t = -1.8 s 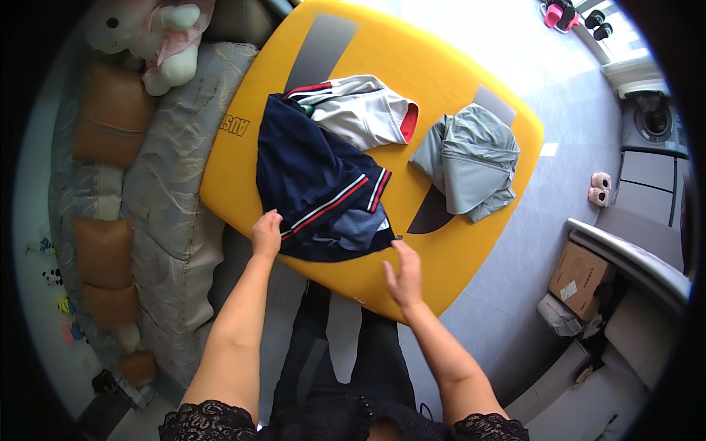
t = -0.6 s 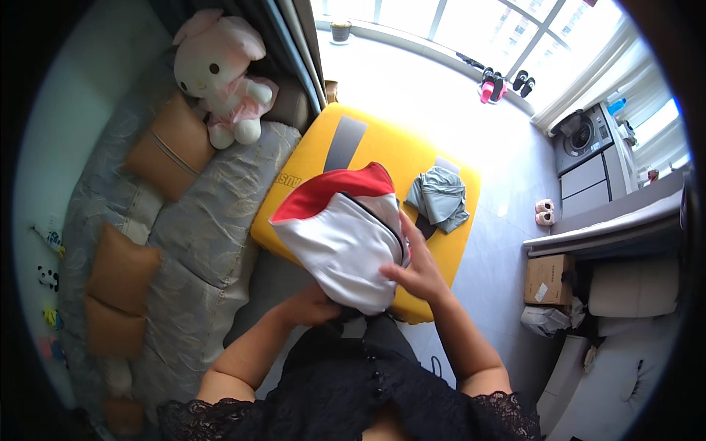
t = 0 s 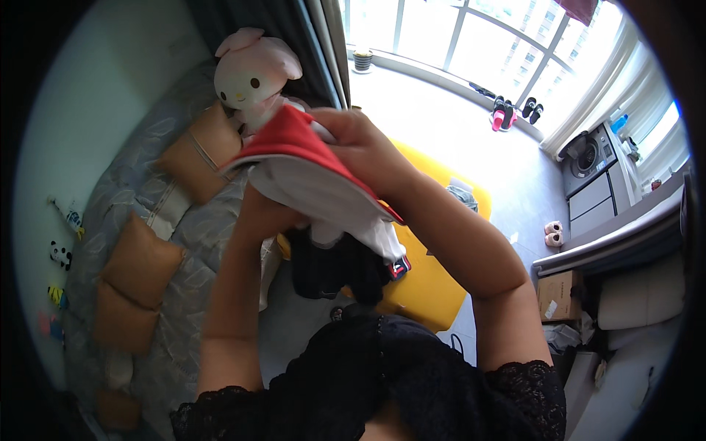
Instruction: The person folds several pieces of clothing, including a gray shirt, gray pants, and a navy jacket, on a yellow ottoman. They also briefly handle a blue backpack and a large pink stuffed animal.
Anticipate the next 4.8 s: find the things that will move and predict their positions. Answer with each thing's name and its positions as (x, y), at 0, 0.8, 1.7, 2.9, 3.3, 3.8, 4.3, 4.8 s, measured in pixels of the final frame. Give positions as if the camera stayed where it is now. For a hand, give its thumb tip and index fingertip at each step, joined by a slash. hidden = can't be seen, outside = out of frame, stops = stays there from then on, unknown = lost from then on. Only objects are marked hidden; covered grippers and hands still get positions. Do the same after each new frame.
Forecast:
navy, white and red jacket: (325, 204) (328, 142) (373, 151) (362, 205) (363, 205) (369, 208) (361, 221) (366, 213)
left hand: (316, 193)/(294, 150) (232, 68)/(236, 69) (309, 91)/(308, 84) (322, 248)/(325, 244) (335, 237)/(316, 216) (340, 234)/(341, 213) (289, 220)/(286, 222) (356, 203)/(350, 197)
right hand: (298, 154)/(282, 134) (436, 83)/(427, 76) (439, 87)/(445, 102) (356, 257)/(359, 255) (393, 203)/(395, 207) (411, 232)/(420, 227) (403, 241)/(406, 240) (402, 206)/(416, 198)

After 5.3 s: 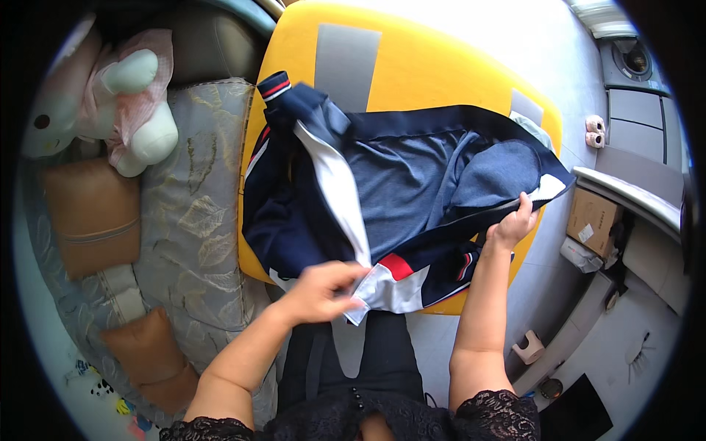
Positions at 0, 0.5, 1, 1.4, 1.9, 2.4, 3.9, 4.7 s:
navy, white and red jacket: (375, 198) (384, 202) (369, 176) (366, 176) (365, 179) (361, 187) (354, 200) (338, 197)
left hand: (347, 288)/(347, 265) (351, 123)/(314, 91) (282, 28)/(254, 24) (314, 219)/(301, 193) (322, 253)/(304, 253) (305, 310)/(304, 296) (233, 233)/(247, 233) (200, 247)/(200, 246)
right hand: (524, 194)/(532, 185) (519, 198)/(532, 185) (431, 117)/(472, 95) (453, 182)/(464, 173) (361, 276)/(365, 258) (349, 293)/(357, 271) (552, 313)/(546, 296) (545, 284)/(535, 265)

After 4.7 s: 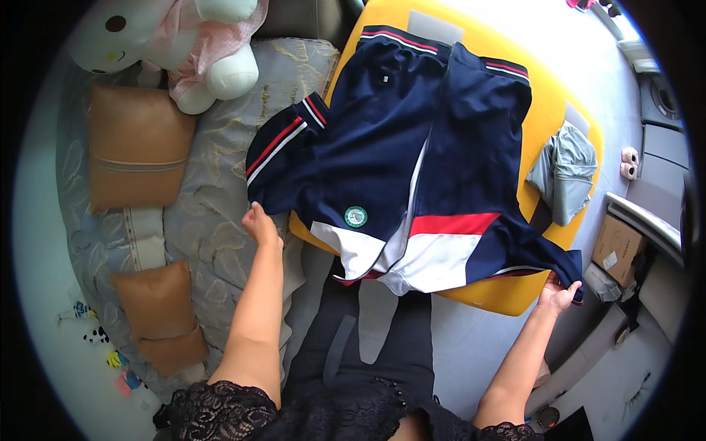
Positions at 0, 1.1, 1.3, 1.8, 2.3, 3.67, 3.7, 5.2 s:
navy, white and red jacket: (414, 165) (426, 166) (425, 176) (421, 166) (419, 182) (413, 174) (420, 182) (413, 168)
left hand: (254, 196)/(252, 197) (117, 190)/(135, 168) (165, 192)/(188, 156) (133, 215)/(152, 178) (124, 199)/(141, 170) unknown
right hand: (580, 286)/(571, 269) (351, 289)/(355, 262) (390, 291)/(399, 269) (326, 195)/(323, 178) (600, 280)/(599, 277) (477, 279)/(482, 270) (477, 281)/(483, 268) (434, 276)/(436, 274)

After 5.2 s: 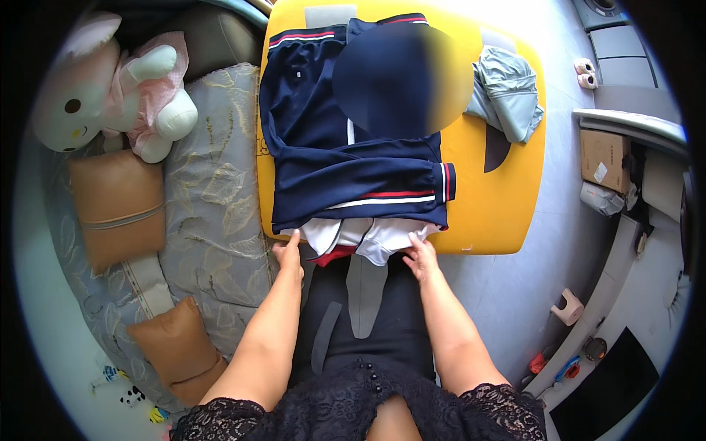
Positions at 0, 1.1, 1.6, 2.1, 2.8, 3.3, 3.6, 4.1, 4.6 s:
navy, white and red jacket: (353, 143) (353, 118) (353, 118) (366, 165) (363, 180) (362, 172) (365, 185) (367, 187) (366, 202)
left hand: (300, 231)/(291, 237) (301, 199)/(319, 178) (294, 191)/(287, 186) (306, 243)/(289, 229) (331, 294)/(336, 289) (334, 268)/(336, 262) (335, 306)/(342, 300) (349, 318)/(336, 306) (376, 314)/(363, 312)
right hand: (411, 235)/(414, 234) (434, 193)/(413, 169) (435, 178)/(445, 175) (444, 235)/(459, 224) (417, 286)/(406, 289) (417, 258)/(407, 259) (415, 306)/(401, 305) (407, 310)/(394, 306) (396, 324)/(387, 321)

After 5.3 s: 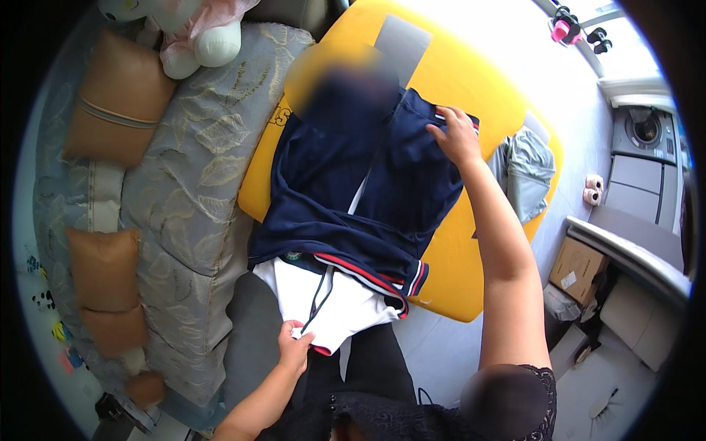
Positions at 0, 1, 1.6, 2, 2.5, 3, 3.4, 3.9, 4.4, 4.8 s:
navy, white and red jacket: (355, 204) (354, 152) (361, 154) (362, 182) (355, 156) (349, 156) (345, 146) stops
left hand: (314, 334)/(302, 325) (217, 174)/(210, 155) (310, 217)/(311, 223) (310, 262)/(314, 257) (238, 163)/(252, 169) (304, 161)/(292, 135) (292, 124)/(288, 114) (314, 138)/(309, 111) (246, 185)/(255, 187) (230, 182)/(240, 173)
right hand: (430, 126)/(443, 106) (475, 139)/(492, 146) (479, 187)/(478, 186) (488, 213)/(482, 219) (502, 150)/(485, 157) (422, 137)/(415, 108) (449, 117)/(449, 101) (417, 122)/(427, 100) (471, 172)/(494, 174) (465, 171)/(476, 170)

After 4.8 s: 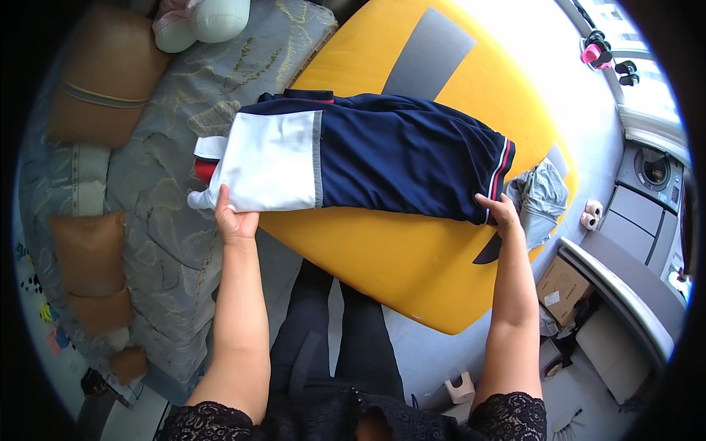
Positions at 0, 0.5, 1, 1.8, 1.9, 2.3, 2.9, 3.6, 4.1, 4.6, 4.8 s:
navy, white and red jacket: (359, 157) (319, 155) (360, 149) (363, 155) (362, 155) (354, 155) (422, 253) (431, 233) (443, 261) (459, 194) (443, 183)
folded gray clothes: (538, 202) (538, 202) (538, 202) (538, 202) (538, 202) (538, 202) (538, 202) (546, 208) (608, 288) (501, 271) (485, 259)
left hand: (222, 184)/(234, 169) (217, 186)/(231, 171) (393, 223)/(388, 177) (356, 141)/(346, 101) (353, 141)/(344, 101) (320, 169)/(304, 160) (402, 264)/(390, 234) (411, 246)/(391, 222) (463, 249)/(466, 235) (455, 247)/(416, 212) (444, 247)/(399, 203)
right hand: (479, 195)/(488, 193) (338, 215)/(352, 181) (446, 173)/(416, 166) (396, 206)/(410, 197) (395, 199)/(422, 183) (376, 194)/(409, 182) (429, 302)/(437, 292) (527, 215)/(510, 211) (561, 295)/(559, 265) (472, 283)/(474, 267) (461, 272)/(477, 262)

